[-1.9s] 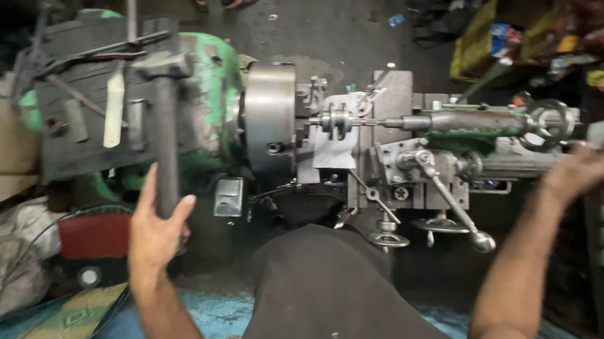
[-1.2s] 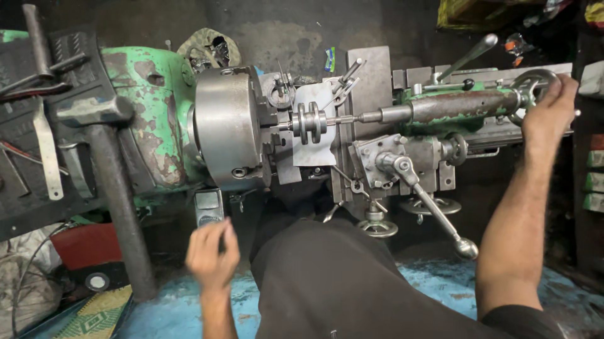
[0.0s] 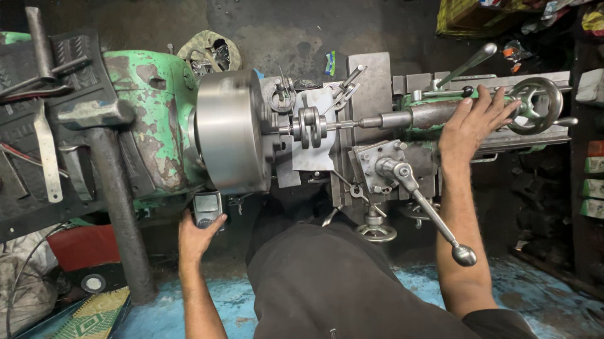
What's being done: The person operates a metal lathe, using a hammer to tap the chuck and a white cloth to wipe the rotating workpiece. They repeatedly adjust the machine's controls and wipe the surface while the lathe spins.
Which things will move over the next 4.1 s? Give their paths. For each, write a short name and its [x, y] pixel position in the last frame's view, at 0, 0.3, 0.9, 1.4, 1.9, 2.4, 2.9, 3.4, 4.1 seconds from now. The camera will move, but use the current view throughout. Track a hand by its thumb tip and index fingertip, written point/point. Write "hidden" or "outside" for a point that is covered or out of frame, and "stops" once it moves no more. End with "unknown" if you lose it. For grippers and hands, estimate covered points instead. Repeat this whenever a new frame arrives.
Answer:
left hand: [224, 217]/[187, 206] [232, 214]/[208, 204] [306, 213]/[306, 206] [307, 174]/[319, 176] [315, 174]/[312, 170] [315, 176]/[312, 171] [317, 174]/[315, 170] [318, 175]/[322, 177] [230, 210]/[221, 203]
right hand: [467, 101]/[480, 88] [468, 102]/[478, 89] [473, 103]/[477, 92] [475, 105]/[475, 99] [476, 106]/[475, 99] [477, 107]/[476, 101] [478, 109]/[474, 103] [472, 106]/[472, 100] [537, 115]/[554, 107]

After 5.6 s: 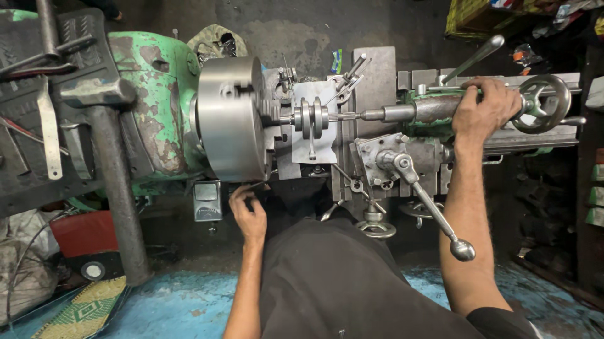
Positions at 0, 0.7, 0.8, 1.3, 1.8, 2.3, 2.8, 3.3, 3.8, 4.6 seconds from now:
sledge hammer: [113, 165] [113, 165] [113, 165] [113, 165] [113, 165] [113, 165] [113, 165] [113, 165] [148, 161] [466, 153]
left hand: [252, 196]/[250, 194] [229, 180]/[220, 167] [231, 179]/[230, 166] [225, 165]/[208, 158] [223, 76]/[190, 74] [219, 92]/[194, 75] [217, 117]/[198, 129] [168, 199]/[190, 192] [171, 254]/[179, 207] [248, 110]/[207, 95]
right hand: [473, 92]/[468, 89] [472, 91]/[467, 87] [472, 90]/[467, 85] [472, 91]/[467, 86] [474, 90]/[472, 82] [474, 90]/[465, 87] [468, 83]/[465, 81] [462, 238]/[441, 197] [233, 247]/[218, 207] [488, 144]/[490, 127]

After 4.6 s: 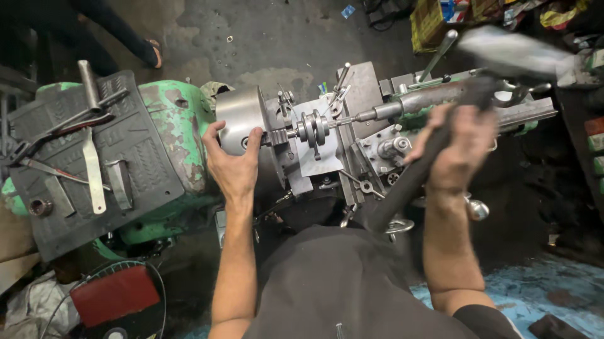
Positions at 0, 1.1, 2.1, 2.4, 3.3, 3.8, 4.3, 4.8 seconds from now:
sledge hammer: [453, 122] [320, 147] [139, 188] [140, 201] stops
tailstock handwheel: [510, 91] [510, 91] [510, 91] [509, 78] stops
left hand: [258, 131]/[220, 124] [325, 206]/[311, 189] [160, 244]/[139, 244] [238, 236]/[222, 234] [237, 240]/[208, 236] [247, 233]/[216, 227] [254, 190]/[232, 183] [219, 108]/[226, 96]
right hand: [468, 108]/[466, 97] [318, 179]/[316, 141] [547, 81]/[544, 89] [533, 76]/[537, 63] [529, 69]/[528, 61] [523, 76]/[540, 56] [445, 87]/[475, 61] [446, 89]/[440, 87]

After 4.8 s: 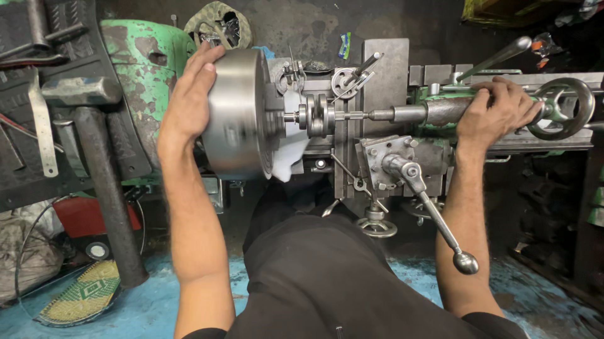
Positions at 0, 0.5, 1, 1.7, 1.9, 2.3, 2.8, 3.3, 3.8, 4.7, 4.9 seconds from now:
round steel lathe chuck: [236, 113] [236, 114] [237, 114] [238, 114] [237, 115] [235, 114] [234, 116] [234, 117] [235, 116] [233, 135] [233, 132]
left hand: [209, 66]/[221, 49] [207, 68]/[221, 51] [205, 66]/[222, 50] [202, 69]/[214, 51] [203, 92]/[203, 68] [217, 166]/[211, 168] [222, 161]/[212, 153] [215, 89]/[190, 79] [229, 165]/[221, 169] [220, 78]/[197, 74] [227, 119]/[212, 126]
right hand: [483, 94]/[477, 89] [485, 95]/[476, 92] [485, 95]/[476, 94] [484, 94]/[477, 92] [485, 94]/[476, 92] [484, 94]/[480, 90] [483, 93]/[476, 91] [484, 93]/[475, 91] [483, 91]/[477, 86] [482, 78]/[476, 77] [472, 78]/[485, 68]

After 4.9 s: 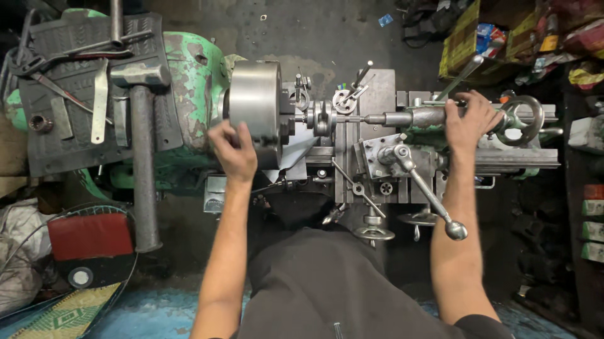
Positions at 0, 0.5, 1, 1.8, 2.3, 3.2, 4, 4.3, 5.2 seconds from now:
sledge hammer: [143, 144] [143, 144] [143, 144] [321, 143] [339, 141] [389, 158] [458, 149] [361, 151] [203, 112]
short steel chisel: [121, 121] [121, 121] [121, 121] [129, 115] [130, 126] [324, 100] [328, 101] [331, 100] [141, 118]
left hand: [244, 123]/[230, 127] [249, 153]/[240, 148] [252, 187]/[245, 170] [141, 123]/[122, 104] [139, 144]/[120, 124] [329, 107]/[334, 90] [330, 111]/[330, 95] [332, 106]/[333, 89] [139, 123]/[140, 104]
right hand: [448, 102]/[457, 95] [390, 176]/[376, 165] [189, 177]/[187, 178] [309, 200]/[329, 160] [323, 158]/[348, 129] [367, 164]/[376, 140] [525, 173]/[492, 130] [339, 116]/[347, 113] [189, 112]/[190, 67]

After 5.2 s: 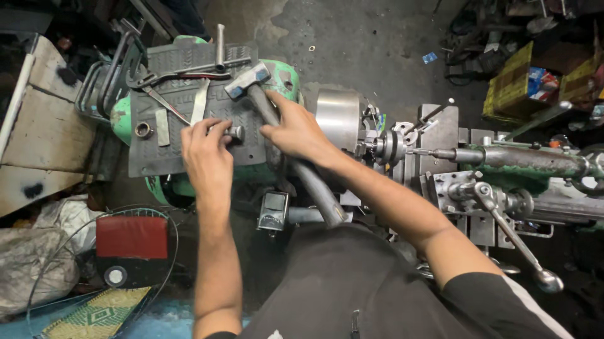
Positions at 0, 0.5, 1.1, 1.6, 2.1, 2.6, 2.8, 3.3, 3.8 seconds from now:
white sheet: [311, 216] hidden hidden hidden [352, 212] [353, 209] [349, 209] [348, 200] [352, 182]
left hand: [223, 137]/[228, 121] [302, 241]/[305, 236] [314, 207]/[318, 215] [332, 229]/[333, 223] [327, 223]/[329, 218] [340, 230]/[333, 220] [339, 217]/[335, 214] [340, 206]/[331, 202] [357, 198]/[344, 176]
right hand: [266, 131]/[272, 91] [307, 131]/[302, 109] [398, 198]/[384, 190] [403, 211]/[391, 201] [379, 213]/[381, 202] [364, 191]/[367, 184] [353, 184]/[365, 173] [360, 179]/[368, 167] [374, 155]/[385, 143]

